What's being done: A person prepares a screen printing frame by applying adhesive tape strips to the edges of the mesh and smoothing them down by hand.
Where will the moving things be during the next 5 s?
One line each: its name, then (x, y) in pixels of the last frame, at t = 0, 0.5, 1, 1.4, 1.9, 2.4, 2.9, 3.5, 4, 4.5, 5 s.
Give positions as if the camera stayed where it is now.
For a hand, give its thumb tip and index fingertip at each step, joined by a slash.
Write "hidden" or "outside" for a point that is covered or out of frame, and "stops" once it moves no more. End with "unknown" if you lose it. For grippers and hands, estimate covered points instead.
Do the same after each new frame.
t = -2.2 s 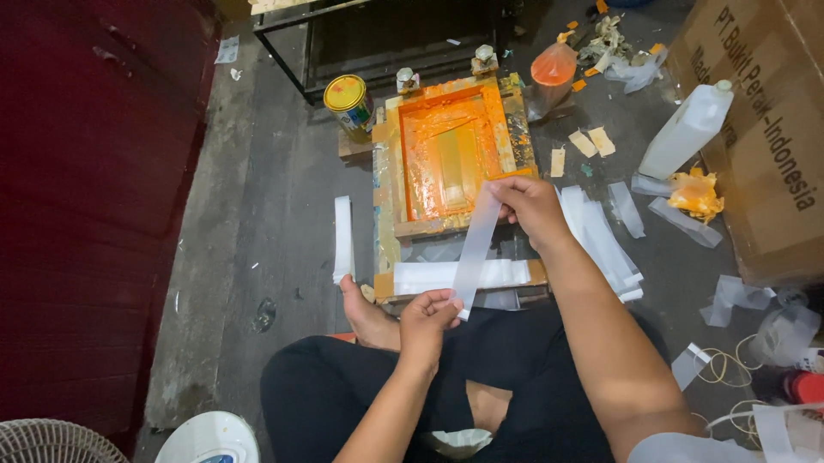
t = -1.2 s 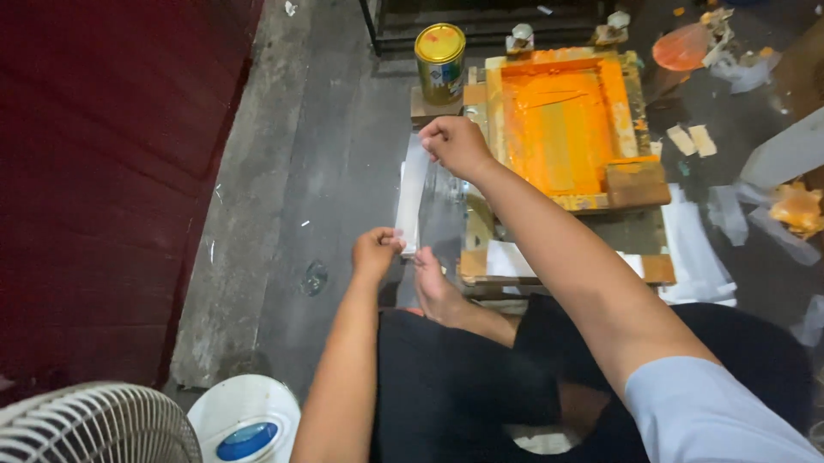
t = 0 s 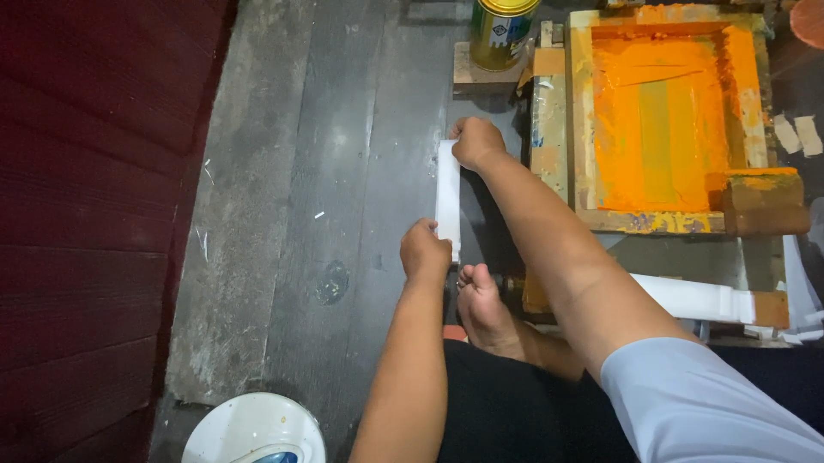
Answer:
translucent plastic strip: (448, 199) (445, 199) (487, 211) hidden hidden hidden hidden hidden hidden hidden hidden
translucent plastic strip: hidden hidden hidden hidden hidden hidden hidden (666, 297) (692, 252) (616, 246) (664, 197)
stack of white plastic strips: (689, 300) (689, 300) (689, 300) (689, 300) (641, 294) (650, 301) (658, 302) (657, 302) (683, 303) stops
left hand: (446, 245)/(436, 229) (447, 243)/(431, 232) (451, 221)/(432, 213) (555, 263)/(549, 242) (584, 313)/(591, 266) (604, 319)/(605, 282) (611, 318)/(610, 283) (620, 317)/(616, 284) (638, 250)/(614, 193) (669, 243)/(641, 199) (666, 286)/(648, 275)
right hand: (463, 147)/(455, 139) (457, 151)/(455, 136) (526, 225)/(517, 188) (762, 303)/(756, 279) (693, 317)/(671, 275) (715, 319)/(695, 292) (731, 330)/(715, 294) (719, 310)/(722, 296) (750, 261)/(738, 252) (646, 281)/(636, 266) (664, 245)/(666, 232)

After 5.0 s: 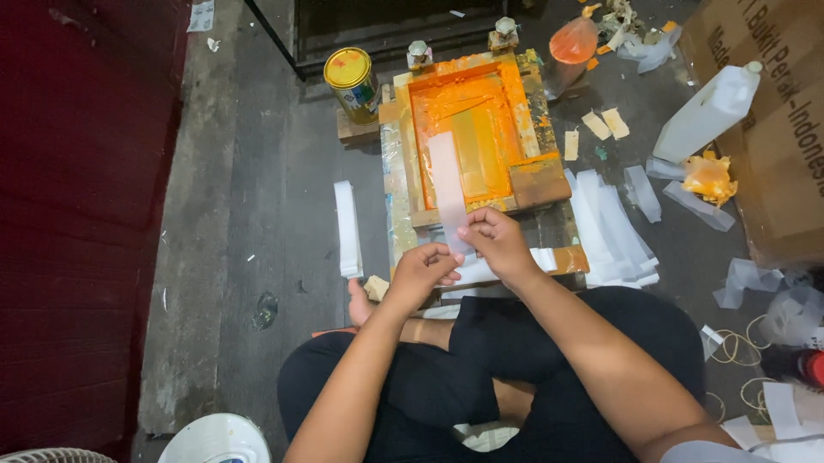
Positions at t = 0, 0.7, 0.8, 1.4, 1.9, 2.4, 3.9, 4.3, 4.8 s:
translucent plastic strip: (449, 195) (457, 224) (461, 220) (473, 221) (472, 212) (469, 213) (462, 208) (479, 218) (480, 220)
left hand: (461, 258)/(457, 254) (452, 283)/(453, 280) (453, 286)/(456, 283) (457, 286)/(449, 282) (454, 274)/(451, 262) (451, 272)/(447, 267) (449, 269)/(445, 263) (456, 276)/(452, 267) (454, 277)/(451, 269)
right hand: (461, 229)/(464, 220) (457, 243)/(452, 231) (463, 235)/(460, 225) (486, 186)/(484, 184) (500, 154)/(473, 150) (488, 167)/(482, 166) (468, 209)/(462, 184) (501, 169)/(500, 153) (505, 161)/(503, 155)

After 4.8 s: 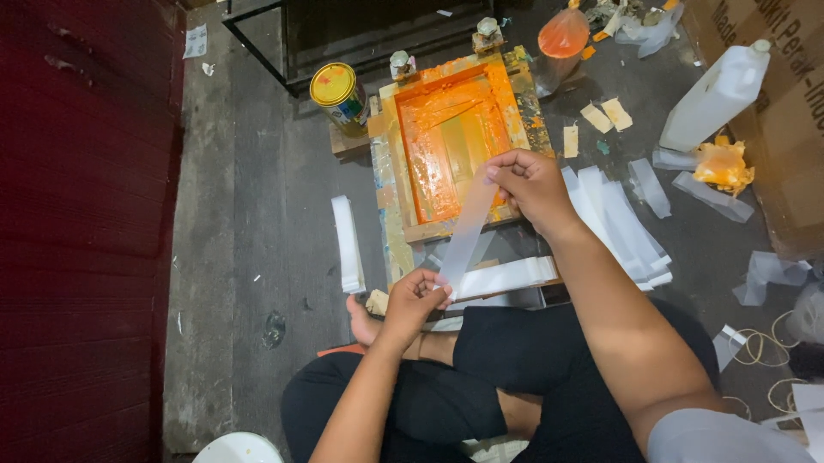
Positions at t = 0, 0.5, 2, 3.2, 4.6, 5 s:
translucent plastic strip: (469, 231) (456, 227) (448, 220) (446, 254) (471, 221) (466, 201)
orange-inked wooden screen frame: (456, 144) (456, 144) (456, 144) (458, 142) (443, 109) (443, 109)
wooden squeegee: hidden hidden hidden (524, 179) (528, 98) (530, 98)
left hand: (449, 290)/(446, 282) (444, 290)/(433, 288) (429, 273)/(422, 268) (430, 308)/(422, 299) (468, 265)/(459, 250) (471, 243)/(459, 222)
right hand: (488, 172)/(486, 165) (493, 176)/(485, 170) (438, 242)/(433, 233) (516, 214)/(492, 174) (508, 142)/(511, 120) (507, 143)/(512, 120)

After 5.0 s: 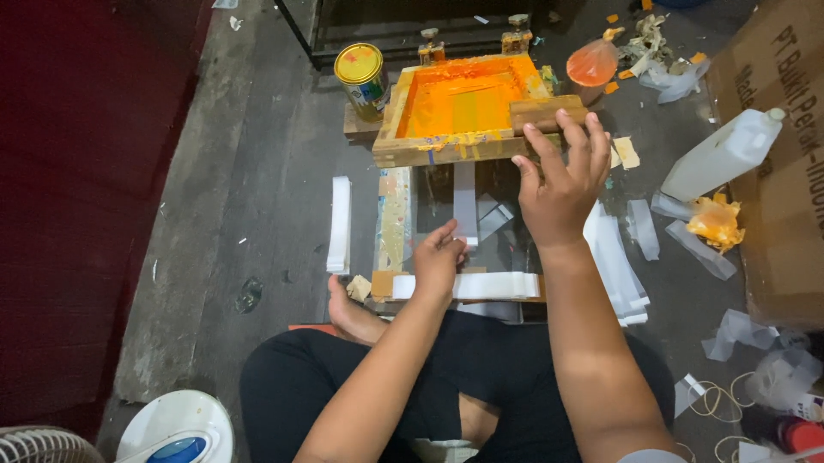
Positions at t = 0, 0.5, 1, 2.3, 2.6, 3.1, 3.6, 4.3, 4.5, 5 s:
translucent plastic strip: (465, 203) (460, 202) (465, 198) (465, 236) (465, 236) hidden hidden hidden hidden hidden
orange-inked wooden screen frame: (461, 108) (463, 108) (463, 107) (466, 151) (464, 152) (466, 149) (459, 152) stops
wooden squeegee: (547, 113) (546, 113) (545, 115) (519, 207) (518, 208) (503, 179) (448, 136) (463, 214) (463, 189) (453, 148)
left hand: (462, 245)/(453, 222) (481, 265)/(465, 246) (493, 264)/(471, 238) (400, 253)/(386, 217) (395, 238)/(378, 214) (399, 222)/(375, 213) (402, 219)/(380, 217) stops
right hand: (517, 152)/(526, 130) (517, 154)/(526, 132) (517, 155)/(524, 134) (511, 237)/(498, 183) (507, 238)/(500, 188) (507, 192)/(496, 170) (454, 150)/(443, 143) (471, 221)/(467, 225) (465, 188)/(460, 191) (451, 160)/(450, 158)

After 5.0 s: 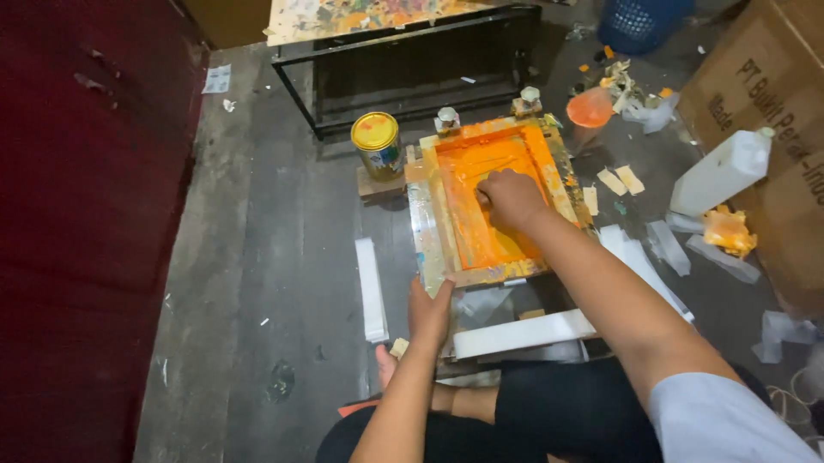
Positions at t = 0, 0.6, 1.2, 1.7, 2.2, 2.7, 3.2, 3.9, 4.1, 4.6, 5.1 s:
wooden squeegee: (489, 197) (503, 227) (495, 219) (498, 209) (495, 221) (491, 199) (495, 225) (487, 196) (489, 205) (507, 256) (489, 194)
right hand: (489, 208)/(488, 207) (506, 223)/(502, 226) (508, 236)/(492, 223) (504, 217)/(495, 211) (506, 239)/(500, 231) (501, 204)/(492, 204) (503, 239)/(494, 231) (493, 212)/(486, 199) (496, 222)/(484, 203) (518, 265)/(506, 260) (498, 212)/(484, 190)

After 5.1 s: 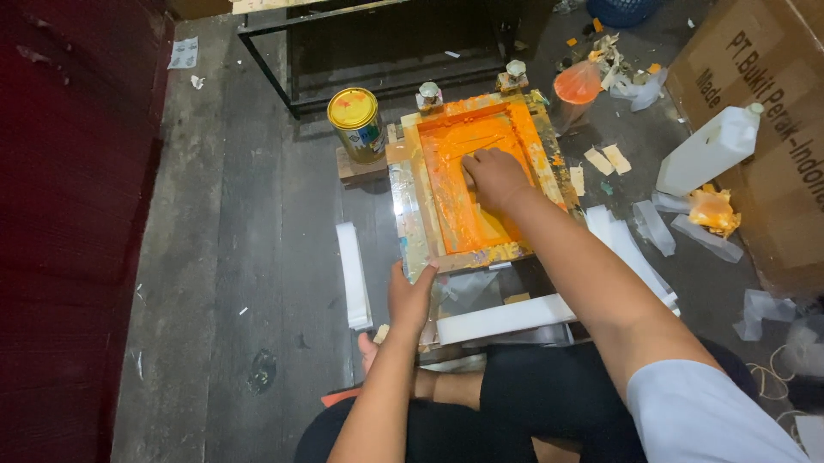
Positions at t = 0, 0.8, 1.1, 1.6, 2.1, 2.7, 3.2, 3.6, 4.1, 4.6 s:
wooden squeegee: (472, 176) (478, 178) (469, 175) (490, 222) (467, 194) (469, 166) (497, 248) (558, 222) (552, 226) (548, 221)
right hand: (482, 195)/(468, 172) (489, 194)/(478, 182) (477, 197)/(468, 181) (500, 229)/(493, 232) (481, 211)/(469, 200) (482, 188)/(463, 163) (516, 257)/(482, 239) (570, 230)/(540, 209) (553, 252)/(537, 224) (551, 243)/(528, 224)

